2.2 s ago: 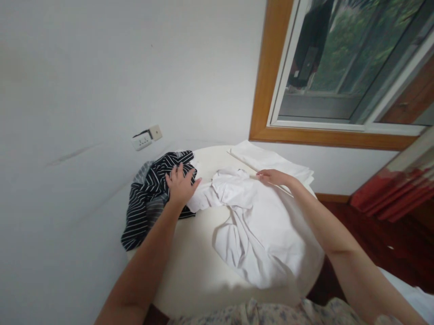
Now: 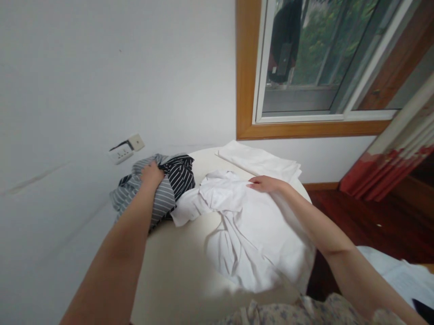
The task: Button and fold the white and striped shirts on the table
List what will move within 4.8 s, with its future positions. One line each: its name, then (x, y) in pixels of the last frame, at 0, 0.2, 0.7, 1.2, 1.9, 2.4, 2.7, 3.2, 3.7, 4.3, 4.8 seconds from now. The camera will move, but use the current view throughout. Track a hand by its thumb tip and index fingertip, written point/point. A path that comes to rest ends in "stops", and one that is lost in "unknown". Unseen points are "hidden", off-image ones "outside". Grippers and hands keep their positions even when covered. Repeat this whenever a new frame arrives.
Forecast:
white button-up shirt: (250, 230) (251, 231) (252, 237) (261, 232) (265, 227) (260, 235) (262, 233) (257, 227) (263, 219) (261, 220) (248, 217)
black and gray striped shirt: (159, 188) (158, 192) (143, 200) stops
left hand: (162, 169)/(156, 163) (167, 163)/(155, 151) (208, 198)/(206, 197) (205, 195)/(205, 198) (206, 199)/(202, 198) (202, 197)/(200, 197) (197, 200)/(198, 186) (218, 159)/(218, 148) (231, 186)/(230, 171) (210, 181)/(211, 182) (197, 163)/(202, 165)
right hand: (248, 185)/(249, 187) (250, 185)/(255, 189) (261, 194)/(252, 191) (273, 187)/(269, 181) (266, 148)/(269, 145) (240, 192)/(236, 185) (243, 181)/(245, 182) (231, 174)/(225, 164) (260, 159)/(260, 160) (259, 155)/(256, 154) unknown

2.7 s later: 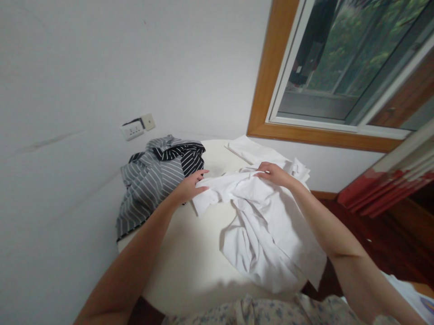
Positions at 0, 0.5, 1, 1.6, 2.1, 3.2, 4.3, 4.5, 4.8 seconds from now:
white button-up shirt: (268, 227) (265, 221) (268, 215) (268, 215) (257, 210) (257, 216) (248, 221) stops
left hand: (207, 187)/(208, 174) (236, 149)/(237, 138) (240, 179)/(240, 165) (222, 171)/(223, 171) (213, 150)/(217, 153) (224, 165)/(223, 162) (200, 184)/(201, 184) (204, 186)/(204, 187) (205, 164)/(204, 163)
right hand: (255, 175)/(255, 177) (246, 167)/(239, 156) (276, 156)/(274, 157) (274, 153)/(271, 151) unknown

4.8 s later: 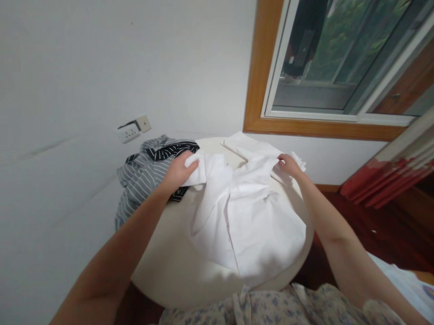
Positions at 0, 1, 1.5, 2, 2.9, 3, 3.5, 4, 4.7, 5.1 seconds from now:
white button-up shirt: (243, 215) (243, 229) (243, 233) (241, 227) (235, 215) (235, 217) (235, 222) (235, 223) (234, 221) (234, 220)
left hand: (196, 162)/(195, 161) (223, 185)/(223, 190) (223, 190)/(221, 189) (205, 167)/(212, 168) (210, 155)/(207, 148) (209, 159)/(207, 151) (218, 172)/(219, 168) (220, 173)/(219, 165) (229, 180)/(230, 173) (230, 180)/(231, 173)
right hand: (279, 160)/(277, 159) (254, 185)/(255, 188) (255, 180)/(252, 179) (258, 177)/(252, 172) (241, 149)/(240, 149) (241, 150)/(240, 147) (232, 178)/(232, 173) (225, 189)/(227, 178) (239, 159)/(242, 159) (237, 163)/(236, 160)

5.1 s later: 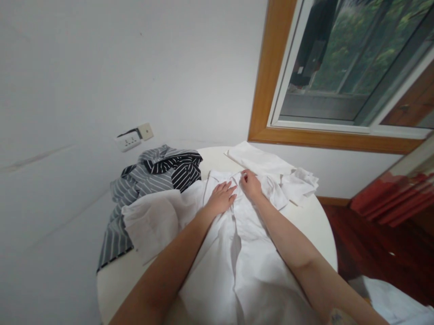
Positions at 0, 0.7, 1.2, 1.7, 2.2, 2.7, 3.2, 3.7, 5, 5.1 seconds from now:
white button-up shirt: (239, 244) (237, 240) (234, 235) (234, 236) (234, 236) (234, 235) (234, 233) stops
left hand: (235, 196)/(236, 187) (222, 177)/(225, 176) (223, 180)/(224, 179) (224, 180)/(223, 179) (225, 178)/(224, 180) (225, 177)/(224, 180) (227, 178)/(228, 181) stops
right hand: (243, 177)/(242, 174) (238, 180)/(232, 177) (236, 179)/(230, 177) (236, 180)/(232, 177) (236, 179)/(231, 174) (231, 183)/(232, 180) (233, 174)/(232, 177) (231, 178)/(230, 180) stops

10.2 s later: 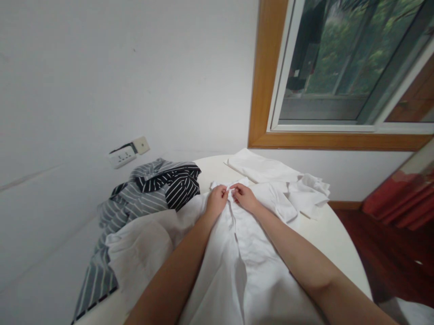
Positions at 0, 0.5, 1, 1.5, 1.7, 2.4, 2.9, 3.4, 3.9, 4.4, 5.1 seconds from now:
white button-up shirt: (238, 255) (238, 255) (238, 255) (242, 268) stops
left hand: (226, 192)/(228, 191) (227, 192)/(228, 191) (226, 192)/(228, 191) (218, 199)/(223, 193) (222, 202)/(225, 201) (230, 204)/(228, 203) (229, 203)/(226, 202) (228, 203)/(228, 205) stops
right hand: (234, 193)/(230, 190) (235, 193)/(230, 190) (235, 193)/(230, 189) (234, 199)/(232, 196) (232, 209)/(234, 202) (238, 199)/(236, 202) (236, 205)/(233, 209) (236, 203)/(231, 201) stops

